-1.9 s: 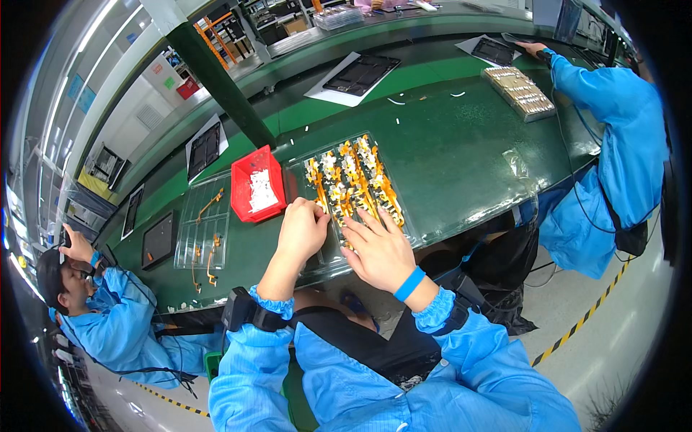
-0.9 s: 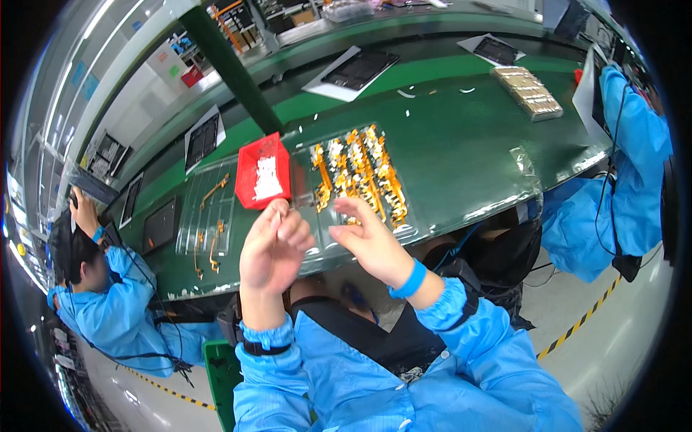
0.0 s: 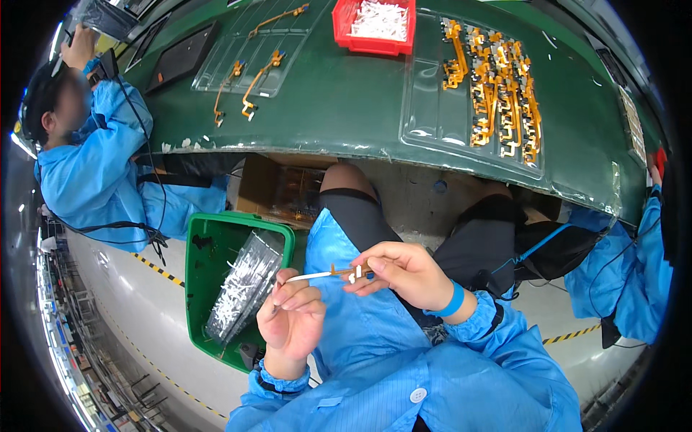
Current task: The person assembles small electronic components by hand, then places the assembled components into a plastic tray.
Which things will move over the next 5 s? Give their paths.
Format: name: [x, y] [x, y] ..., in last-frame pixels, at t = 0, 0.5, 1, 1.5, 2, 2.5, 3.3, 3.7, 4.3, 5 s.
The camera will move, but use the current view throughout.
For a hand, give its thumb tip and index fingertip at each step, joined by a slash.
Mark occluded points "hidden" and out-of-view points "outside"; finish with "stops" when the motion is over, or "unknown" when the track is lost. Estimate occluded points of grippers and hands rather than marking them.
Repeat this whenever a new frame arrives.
orange flex cable: [331, 273] [329, 291] [328, 307] [319, 286] [327, 288] [333, 297] [369, 298] [384, 296] [385, 279] [352, 299]
left hand: [272, 287]/[274, 278] [303, 310]/[295, 304] [324, 309]/[316, 308] [233, 312]/[227, 304] [332, 300]/[325, 302] [323, 300]/[312, 296] [346, 300]/[352, 306] [375, 288]/[375, 283] [373, 288]/[380, 277] [298, 290]/[290, 269]
right hand: [373, 263]/[350, 261] [341, 296]/[329, 287] [332, 307]/[325, 297] [329, 278]/[320, 270] [334, 277]/[328, 275] [341, 291]/[329, 284] [396, 277]/[384, 279] [399, 297]/[391, 304] [395, 296]/[388, 289] [389, 308]/[381, 309]

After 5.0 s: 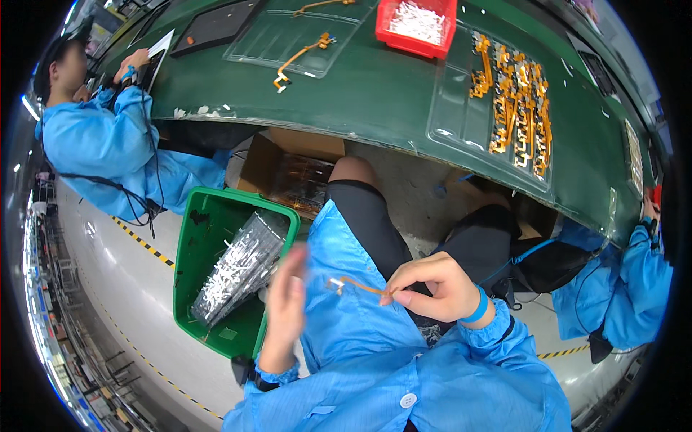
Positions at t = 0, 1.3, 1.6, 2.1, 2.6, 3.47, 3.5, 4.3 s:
orange flex cable: [362, 286] [407, 283] [403, 280] [394, 273] [386, 290] [397, 281] stops
left hand: [299, 276]/[292, 254] [400, 284]/[408, 273] [398, 283]/[405, 271] [232, 271]/[231, 264] [381, 295]/[386, 282] [395, 284]/[400, 276] [395, 285]/[400, 276] [396, 277]/[401, 272]
right hand: [398, 297]/[390, 298] [421, 285]/[412, 280] [420, 286]/[411, 281] [414, 280]/[404, 276] [404, 293]/[396, 288] [414, 286]/[409, 285] stops

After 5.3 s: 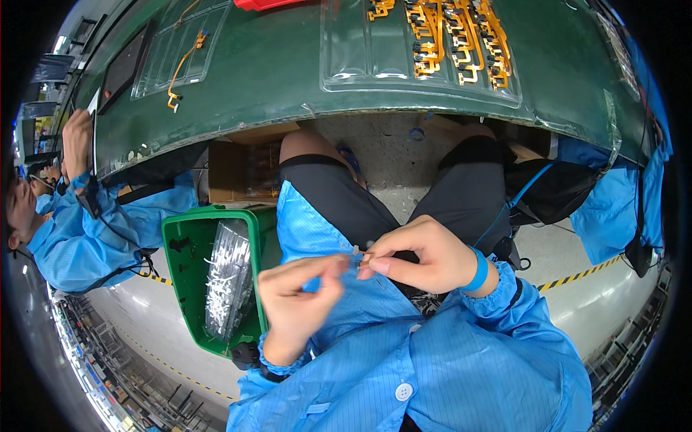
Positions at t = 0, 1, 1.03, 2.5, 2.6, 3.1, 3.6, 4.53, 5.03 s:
orange flex cable: [364, 257] [316, 208] [314, 207] [153, 93] stops
orange flex cable: outside outside outside outside outside outside outside outside [324, 121]
left hand: [334, 266]/[334, 258] [291, 220]/[307, 199] [284, 217]/[300, 198] [150, 81]/[149, 74] [140, 67]/[142, 61] [384, 33]/[378, 9] [365, 28]/[354, 27] outside [187, 65]/[218, 111]
right hand: [377, 270]/[368, 267] [344, 220]/[331, 207] [338, 222]/[325, 208] [325, 269]/[323, 263] [335, 266]/[330, 261] [464, 88]/[476, 52] [461, 87]/[472, 58] [464, 84]/[472, 57] [409, 177]/[374, 156]

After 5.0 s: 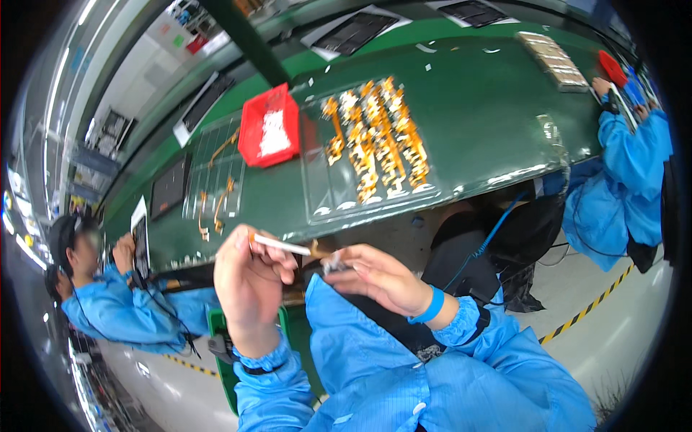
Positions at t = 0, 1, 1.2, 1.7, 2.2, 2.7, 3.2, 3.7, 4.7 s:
orange flex cable: [297, 249] [320, 337] [328, 339] [318, 333] [308, 336] [322, 338] stops
left hand: [238, 232]/[254, 249] [332, 342]/[324, 336] [339, 341]/[332, 338] [294, 350]/[292, 350] [272, 354]/[265, 344] [335, 349]/[326, 348] [337, 349]/[330, 348] [333, 346]/[327, 346] [325, 345]/[335, 347]
right hand: [359, 267]/[341, 259] [332, 335]/[322, 329] [337, 335]/[334, 331] [336, 328]/[333, 325] [331, 331]/[326, 326] [334, 332]/[331, 330] [336, 340]/[333, 335] [333, 339]/[331, 334] [340, 320]/[335, 322]

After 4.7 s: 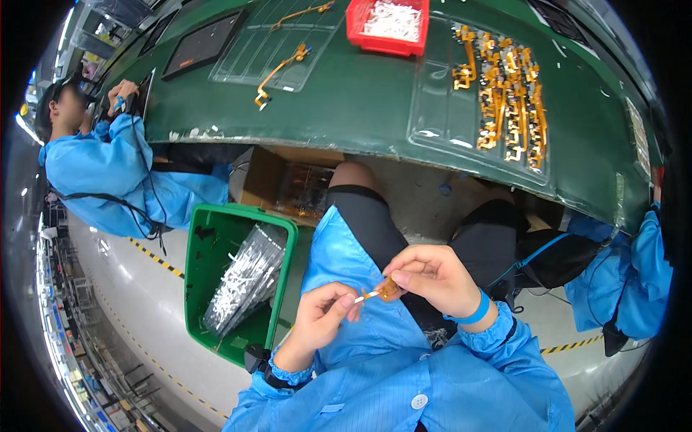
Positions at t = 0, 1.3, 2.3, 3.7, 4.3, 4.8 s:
orange flex cable: [373, 293] [397, 264] [387, 279] [408, 249] [410, 257] [391, 262]
left hand: [352, 297]/[361, 302] [389, 273]/[394, 260] [351, 273]/[370, 257] [393, 250]/[393, 224] [397, 262]/[406, 252] [302, 257]/[307, 253]
right hand: [398, 277]/[386, 275] [409, 282]/[402, 271] [418, 286]/[404, 291] [417, 262]/[414, 257] [419, 267]/[414, 260] [404, 272]/[399, 268]

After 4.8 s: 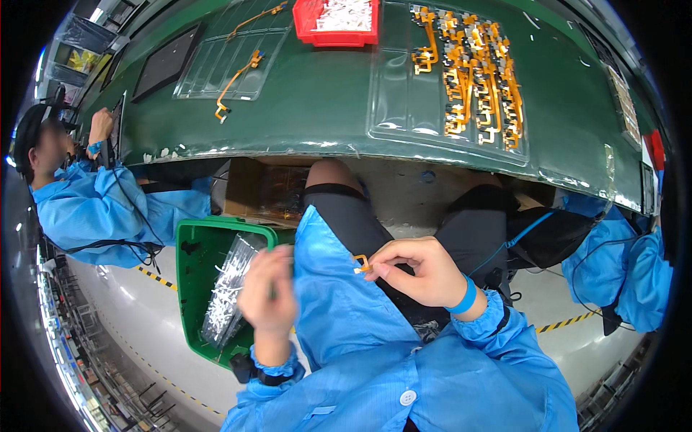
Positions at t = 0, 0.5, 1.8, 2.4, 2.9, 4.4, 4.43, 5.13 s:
orange flex cable: [363, 264] [337, 270] [371, 280] [368, 282] [367, 275] [374, 250] [374, 248] [326, 237]
left hand: [277, 267]/[280, 262] [238, 297]/[235, 299] [363, 284]/[362, 291] [363, 283]/[358, 302] [355, 275]/[357, 287] [206, 314]/[201, 320] [206, 324]/[200, 333] [307, 235]/[333, 226]
right hand: [378, 272]/[372, 269] [355, 275]/[345, 273] [377, 293]/[370, 287] [376, 292]/[367, 286] [377, 291]/[366, 279] [382, 266]/[375, 256] [381, 267]/[374, 257] [360, 273]/[352, 259]

